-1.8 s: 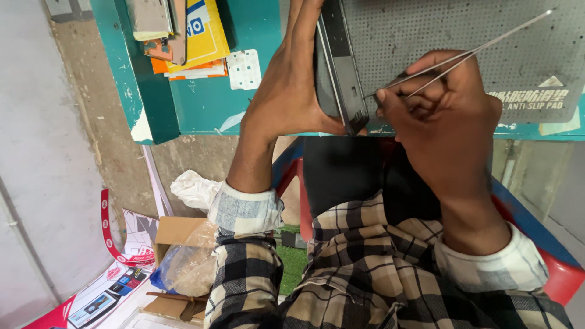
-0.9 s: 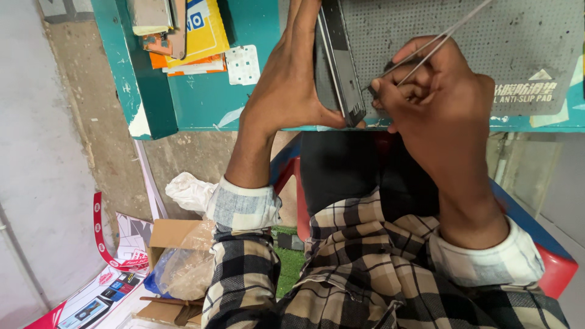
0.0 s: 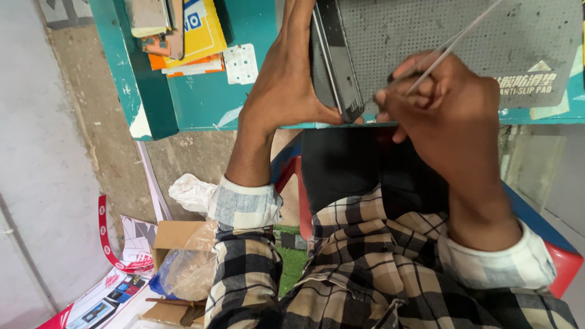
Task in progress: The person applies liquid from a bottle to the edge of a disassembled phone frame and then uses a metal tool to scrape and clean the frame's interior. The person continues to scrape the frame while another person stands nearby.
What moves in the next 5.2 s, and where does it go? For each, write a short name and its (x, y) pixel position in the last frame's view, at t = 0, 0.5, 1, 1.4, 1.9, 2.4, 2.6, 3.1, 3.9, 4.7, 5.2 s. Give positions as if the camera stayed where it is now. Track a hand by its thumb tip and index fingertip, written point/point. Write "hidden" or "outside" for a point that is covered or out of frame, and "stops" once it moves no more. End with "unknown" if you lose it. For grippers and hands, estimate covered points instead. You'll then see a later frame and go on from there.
metal tweezers: (441, 55) (441, 54) (447, 55) (441, 33) (427, 5) outside outside outside outside outside outside
right hand: (387, 90)/(402, 73) (387, 90)/(399, 75) (382, 84)/(398, 73) (376, 70)/(389, 58) (368, 39)/(379, 24) (361, 10)/outside (358, 5)/outside (360, 14)/outside (360, 14)/outside outside outside

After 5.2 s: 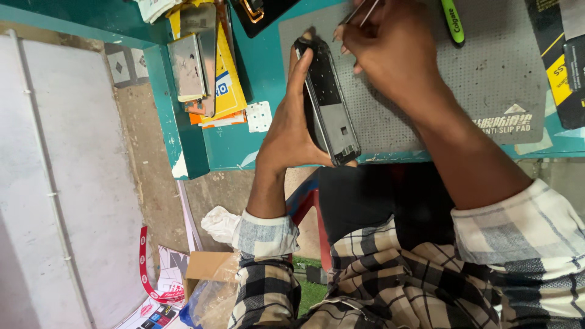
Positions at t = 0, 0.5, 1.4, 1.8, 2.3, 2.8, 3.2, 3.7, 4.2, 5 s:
metal tweezers: (365, 9) (379, 9) (393, 14) (399, 15) (381, 9) (399, 7) (378, 6) (373, 12) (361, 11) (364, 11)
left hand: (352, 166)/(303, 52) (356, 167)/(307, 53) (356, 169)/(308, 56) (355, 170)/(307, 57) (353, 169)/(309, 55) (349, 173)/(314, 58) stops
right hand: (344, 26)/(350, 28) (345, 34)/(360, 23) (358, 35)/(378, 20) (376, 34)/(399, 18) (372, 15)/outside (358, 32)/(379, 10) (348, 30)/(361, 17) (341, 37)/(358, 23) (338, 40)/(355, 22) (339, 40)/(354, 26)

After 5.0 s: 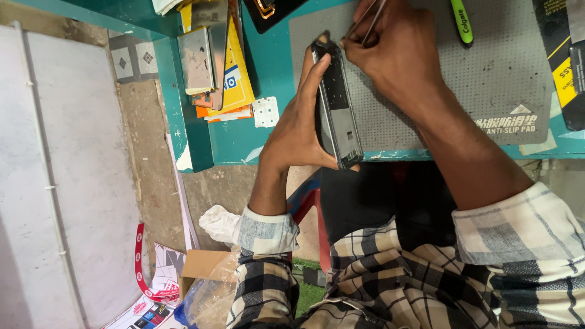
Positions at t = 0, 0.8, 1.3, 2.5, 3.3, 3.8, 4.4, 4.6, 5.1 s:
metal tweezers: (373, 12) (376, 12) (374, 13) (379, 7) (379, 7) (379, 9) outside outside (378, 6)
right hand: (347, 41)/(363, 27) (350, 39)/(364, 27) (349, 41)/(364, 28) (349, 42)/(361, 26) (348, 40)/(363, 26) (350, 43)/(363, 27) (352, 40)/(362, 19) (347, 45)/(358, 16) (343, 47)/(352, 20)

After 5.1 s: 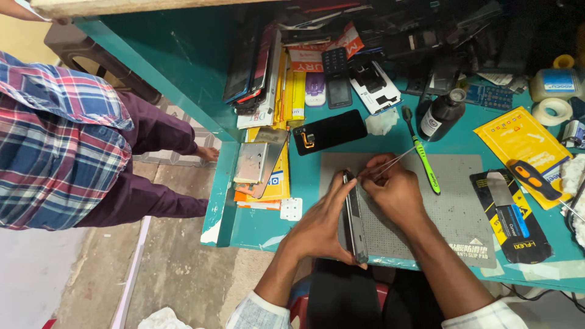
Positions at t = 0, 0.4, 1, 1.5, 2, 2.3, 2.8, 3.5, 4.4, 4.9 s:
metal tweezers: (388, 164) (387, 165) (389, 162) (394, 157) (392, 158) (398, 155) (397, 162) stops
right hand: (364, 179)/(371, 166) (366, 178)/(372, 165) (367, 177)/(373, 163) (369, 172)/(380, 152) (366, 174)/(380, 155) (367, 171)/(382, 155) (369, 179)/(388, 161) stops

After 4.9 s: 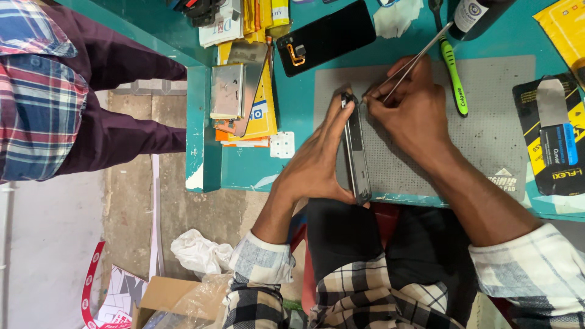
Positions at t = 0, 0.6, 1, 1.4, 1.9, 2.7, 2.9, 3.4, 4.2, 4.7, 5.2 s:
disassembled phone frame: (356, 148) (357, 147) (356, 146) (355, 146) (356, 146) (357, 145) (357, 146) (357, 145) (351, 149) (345, 158) (346, 156)
metal tweezers: (408, 66) (409, 64) (409, 63) (409, 61) (410, 63) (410, 62) (410, 61) (410, 60) (400, 61) (395, 70) (398, 66)
left hand: (356, 202)/(347, 100) (357, 204)/(347, 100) (359, 204)/(347, 99) (356, 200)/(346, 98) (358, 201)/(347, 98) (359, 203)/(347, 98) (360, 203)/(347, 98) (360, 202)/(347, 97) (361, 204)/(343, 99) (353, 210)/(335, 106) (355, 211)/(337, 104)
right hand: (368, 98)/(395, 72) (368, 95)/(396, 69) (368, 95)/(395, 70) (367, 95)/(395, 69) (368, 95)/(395, 69) (369, 93)/(397, 67) (368, 93)/(396, 66) (369, 92)/(395, 65) (363, 93)/(389, 65) (363, 95)/(384, 78) (365, 97)/(393, 68)

